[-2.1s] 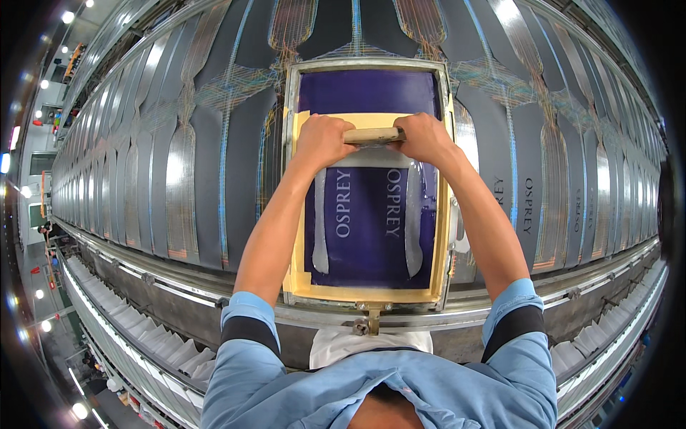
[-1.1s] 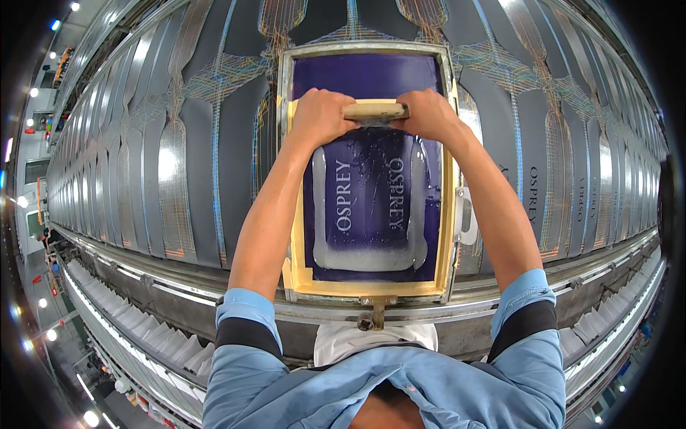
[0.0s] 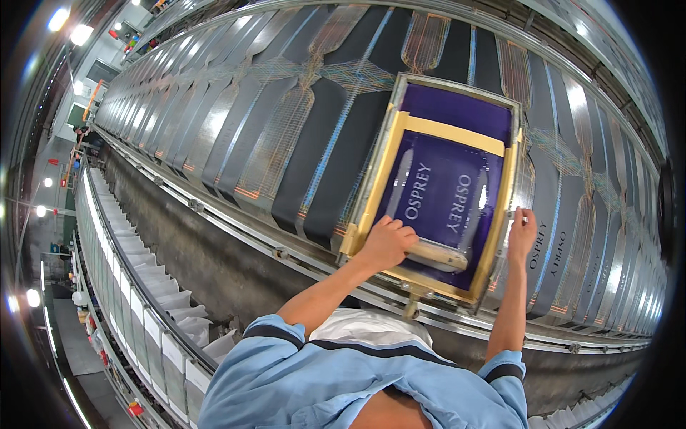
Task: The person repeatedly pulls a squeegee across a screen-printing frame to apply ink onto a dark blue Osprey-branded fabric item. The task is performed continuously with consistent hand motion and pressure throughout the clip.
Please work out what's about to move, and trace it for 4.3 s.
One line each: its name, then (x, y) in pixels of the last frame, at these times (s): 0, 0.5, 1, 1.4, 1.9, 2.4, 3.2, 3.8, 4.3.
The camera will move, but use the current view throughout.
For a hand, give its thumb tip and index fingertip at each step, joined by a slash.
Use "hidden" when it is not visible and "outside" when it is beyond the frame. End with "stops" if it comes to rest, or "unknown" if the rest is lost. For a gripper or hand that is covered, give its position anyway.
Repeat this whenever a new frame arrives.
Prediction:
wooden-handled squeegee: (427, 252) (306, 217) (331, 169) (348, 121) (315, 206) (351, 115) (318, 212) (237, 173) (218, 189)
purple screen-printing frame: (442, 184) (341, 154) (337, 151) (337, 151) (337, 151) (337, 151) (340, 157) (263, 133) (254, 131)
left hand: (400, 250)/(413, 240) (284, 218)/(293, 208) (306, 169)/(319, 160) (334, 123)/(334, 116) (298, 207)/(304, 198) (337, 121)/(339, 111) (295, 211)/(304, 202) (225, 175)/(230, 167) (210, 183)/(214, 179)
right hand: (518, 208)/(515, 214) (410, 171)/(413, 175) (395, 161)/(404, 161) (359, 132)/(368, 124) (331, 217)/(333, 209) (363, 127)/(371, 120) (415, 173)/(425, 175) (314, 141)/(319, 146) (299, 138)/(306, 142)

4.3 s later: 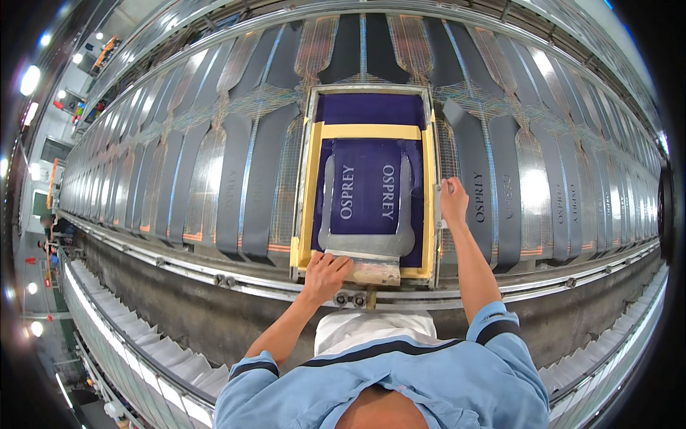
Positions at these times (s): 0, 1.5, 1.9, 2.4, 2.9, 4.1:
wooden-handled squeegee: (362, 270) (371, 144) (371, 145) (370, 242) (349, 240) (243, 162)
purple screen-printing frame: (368, 180) (366, 181) (366, 181) (366, 181) (353, 175) (245, 181)
left hand: (340, 268)/(349, 260) (357, 151)/(353, 144) (359, 151)/(355, 145) (346, 249)/(354, 235) (322, 247)/(330, 235) (234, 171)/(235, 161)
right hand: (445, 179)/(447, 182) (385, 154)/(392, 145) (386, 154)/(392, 147) (406, 201)/(416, 186) (431, 168)/(436, 175) (246, 164)/(258, 153)

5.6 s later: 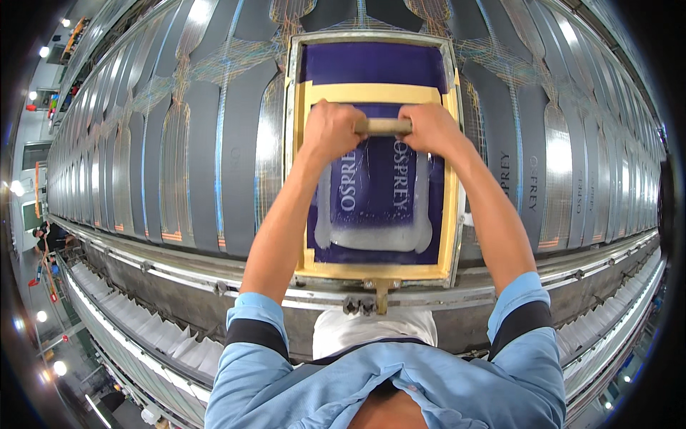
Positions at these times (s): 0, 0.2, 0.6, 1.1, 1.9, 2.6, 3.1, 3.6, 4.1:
wooden-handled squeegee: (381, 127) (382, 215) (384, 237) (271, 229) (223, 156) (227, 213) (222, 115) (228, 166) (230, 234)
purple screen-printing frame: (374, 161) (374, 161) (378, 153) (277, 151) (229, 163) (229, 163) (229, 163) (229, 163) (253, 157)
left hand: (363, 137)/(360, 128) (354, 213)/(362, 205) (351, 240)/(361, 231) (250, 235)/(253, 223) (206, 162)/(209, 156) (212, 217)/(210, 209) (210, 125)/(203, 122) (216, 172)/(211, 167) (215, 236)/(215, 230)
right hand: (404, 143)/(405, 129) (405, 218)/(408, 202) (472, 155)/(476, 161) (367, 148)/(374, 158) (265, 145)/(278, 136) (247, 218)/(242, 208) (238, 121)/(241, 111) (242, 171)/(243, 163) (318, 151)/(334, 150)

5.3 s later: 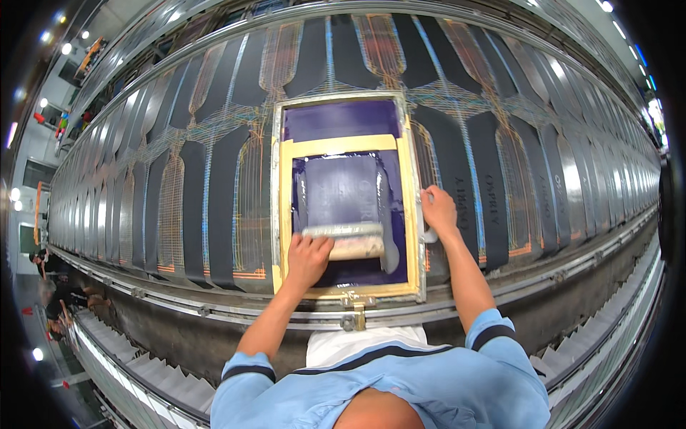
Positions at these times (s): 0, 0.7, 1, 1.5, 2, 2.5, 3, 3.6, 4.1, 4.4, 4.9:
wooden-handled squeegee: (345, 246) (348, 194) (356, 259) (344, 151) (357, 263) (349, 287) (343, 212) (351, 274) (249, 267) (184, 237) (206, 242)
purple screen-printing frame: (345, 196) (346, 198) (346, 198) (346, 198) (346, 198) (344, 194) (342, 189) (343, 195) (251, 200) (225, 207) (213, 209)
left hand: (320, 253)/(330, 243) (331, 201)/(330, 194) (336, 264)/(336, 258) (332, 161)/(328, 150) (337, 267)/(339, 256) (330, 299)/(334, 288) (322, 218)/(331, 211) (329, 280)/(339, 269) (237, 282)/(235, 269) (188, 253)/(182, 252) (199, 253)/(197, 246)
right hand: (420, 192)/(426, 193) (368, 197)/(365, 187) (381, 265)/(375, 251) (363, 159)/(362, 148) (377, 268)/(373, 253) (422, 182)/(426, 185) (424, 187)/(428, 190) (425, 184)/(429, 185) (312, 188)/(320, 190) (279, 192)/(288, 194) (254, 200)/(265, 191)

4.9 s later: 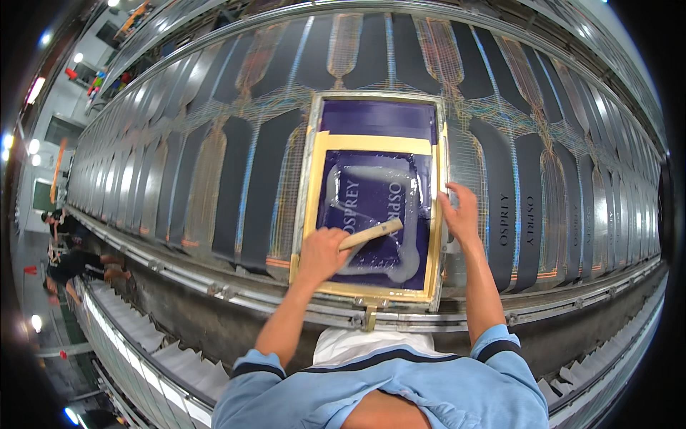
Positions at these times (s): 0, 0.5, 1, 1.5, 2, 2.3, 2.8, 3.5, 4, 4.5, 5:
wooden-handled squeegee: (363, 235) (381, 161) (381, 230) (383, 153) (377, 265) (378, 269) (263, 249) (250, 227) (252, 152) (239, 240) (251, 158)
purple screen-printing frame: (372, 199) (372, 199) (372, 199) (372, 199) (372, 199) (382, 198) (278, 187) (265, 190) (250, 185) stops
left hand: (350, 248)/(347, 238) (366, 166)/(366, 159) (360, 235)/(365, 224) (368, 158)/(368, 151) (354, 272)/(362, 256) (351, 276)/(357, 263) (245, 256)/(249, 244) (232, 234)/(238, 222) (241, 159)/(241, 152) (228, 244)/(229, 237) (241, 166)/(243, 158)
right hand: (441, 196)/(449, 188) (398, 171)/(404, 161) (403, 238)/(404, 225) (399, 161)/(403, 152) (401, 254)/(406, 240) (462, 201)/(465, 205) (347, 188)/(352, 192) (317, 187)/(330, 186) (267, 160)/(276, 153) (254, 248)/(258, 242) (264, 168)/(272, 160)

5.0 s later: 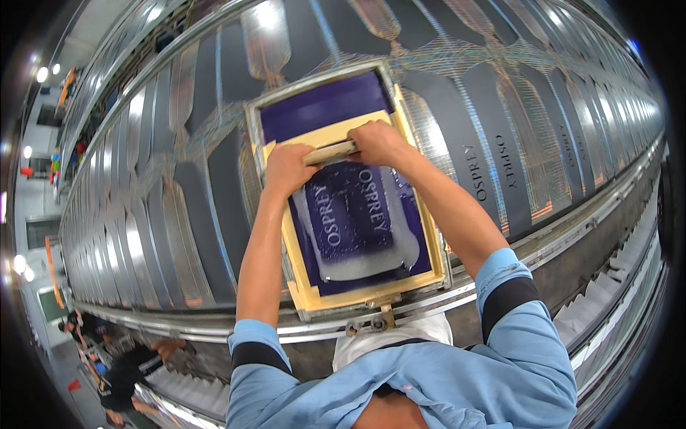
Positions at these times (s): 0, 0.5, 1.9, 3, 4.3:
wooden-handled squeegee: (329, 153) (366, 260) (317, 290) (367, 290) (258, 287)
purple screen-printing frame: (343, 191) (343, 191) (354, 153) (349, 184) (243, 214)
left hand: (320, 168)/(317, 157) (347, 270)/(350, 255) (313, 285)/(306, 275) (348, 306)/(355, 290) (255, 296)/(249, 287)
right hand: (353, 160)/(358, 147) (382, 271)/(387, 245) (410, 185)/(413, 183) (438, 163)/(440, 162) (306, 196)/(311, 192)

